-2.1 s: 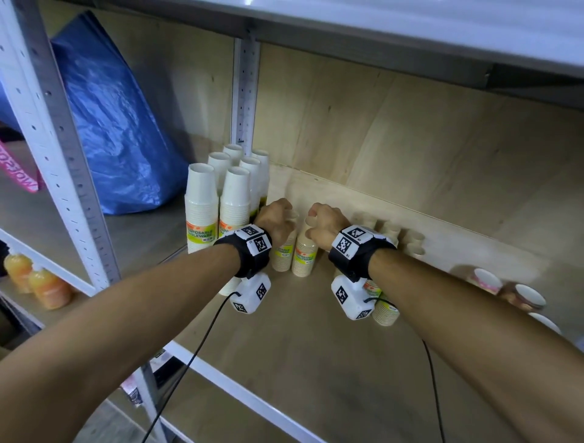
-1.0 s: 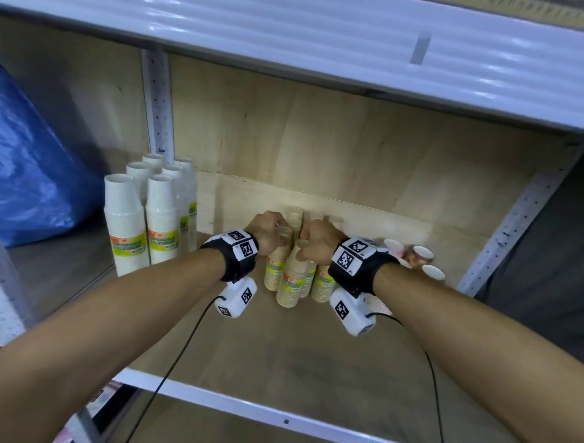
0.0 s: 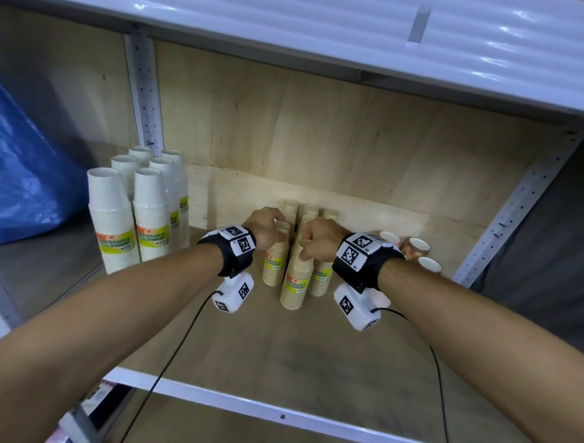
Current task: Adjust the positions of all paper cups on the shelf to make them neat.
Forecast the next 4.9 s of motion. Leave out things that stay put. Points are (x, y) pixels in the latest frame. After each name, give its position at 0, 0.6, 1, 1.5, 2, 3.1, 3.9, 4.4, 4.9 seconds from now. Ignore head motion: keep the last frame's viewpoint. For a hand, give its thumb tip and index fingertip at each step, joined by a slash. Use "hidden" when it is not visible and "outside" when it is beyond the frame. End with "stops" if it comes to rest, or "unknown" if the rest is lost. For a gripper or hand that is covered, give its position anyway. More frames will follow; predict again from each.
white paper cup stack: (113, 228) (113, 228) (113, 228) (86, 249) (86, 251) (228, 194) (234, 179) (228, 179) (204, 157)
white paper cup stack: (152, 226) (152, 226) (152, 226) (135, 242) (137, 245) (254, 204) (254, 188) (253, 191) (248, 204)
left hand: (287, 235)/(283, 222) (264, 182)/(257, 163) (176, 130)/(166, 111) (113, 183)/(100, 166) (123, 195)/(116, 177) (239, 168)/(242, 153) (247, 158)/(248, 154) (245, 153)/(248, 148) (224, 123)/(226, 94)
right hand: (304, 255)/(309, 247) (266, 214)/(271, 203) (179, 170)/(191, 166) (130, 185)/(143, 175) (135, 192)/(150, 186) (253, 174)/(268, 165) (266, 161)/(267, 163) (266, 151)/(268, 150) (225, 132)/(243, 121)

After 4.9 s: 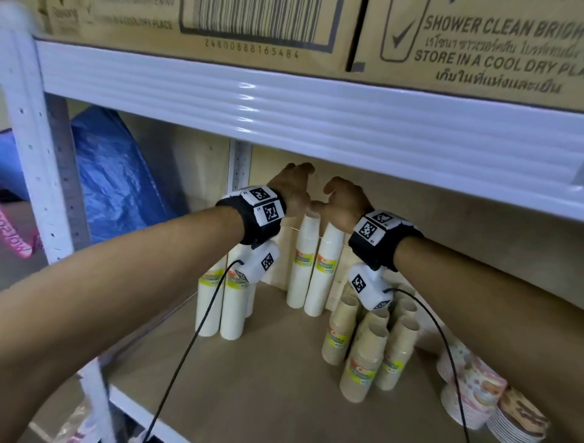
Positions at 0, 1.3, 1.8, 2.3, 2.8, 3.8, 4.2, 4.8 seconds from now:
white paper cup stack: (211, 285) (206, 282) (227, 286) (274, 272) (291, 265) (294, 269) (286, 276) (286, 276)
white paper cup stack: (235, 289) (233, 285) (255, 291) (302, 280) (314, 274) (315, 277) (301, 288) (301, 288)
white paper cup stack: (219, 278) (219, 278) (219, 278) (219, 278) (219, 278) (219, 278) (219, 278) (222, 266)
white paper cup stack: (237, 285) (237, 285) (237, 285) (237, 285) (237, 285) (237, 285) (237, 285) (222, 265)
left hand: (305, 196)/(310, 168) (225, 232)/(224, 227) (248, 231)/(246, 221) (293, 224)/(291, 211) (304, 224)/(305, 213) (315, 219)/(310, 204) (289, 185)/(283, 174) (244, 217)/(240, 199)
right hand: (306, 204)/(323, 193) (231, 239)/(244, 238) (255, 237)/(269, 237) (304, 233)/(315, 227) (317, 235)/(329, 233) (318, 226)/(334, 217) (299, 200)/(314, 190) (242, 221)/(259, 206)

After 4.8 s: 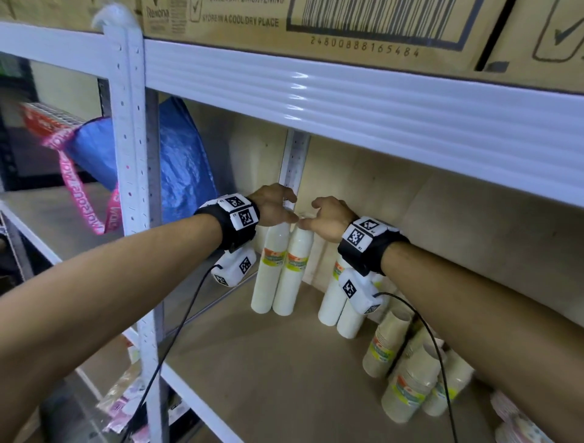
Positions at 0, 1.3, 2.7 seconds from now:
white paper cup stack: (270, 262) (308, 276) (332, 286)
white paper cup stack: (294, 266) (347, 299) (375, 309)
left hand: (299, 216)/(295, 198) (329, 231)/(335, 221) (351, 242)/(361, 232)
right hand: (297, 220)/(313, 206) (338, 238)/(353, 238) (365, 253)/(382, 250)

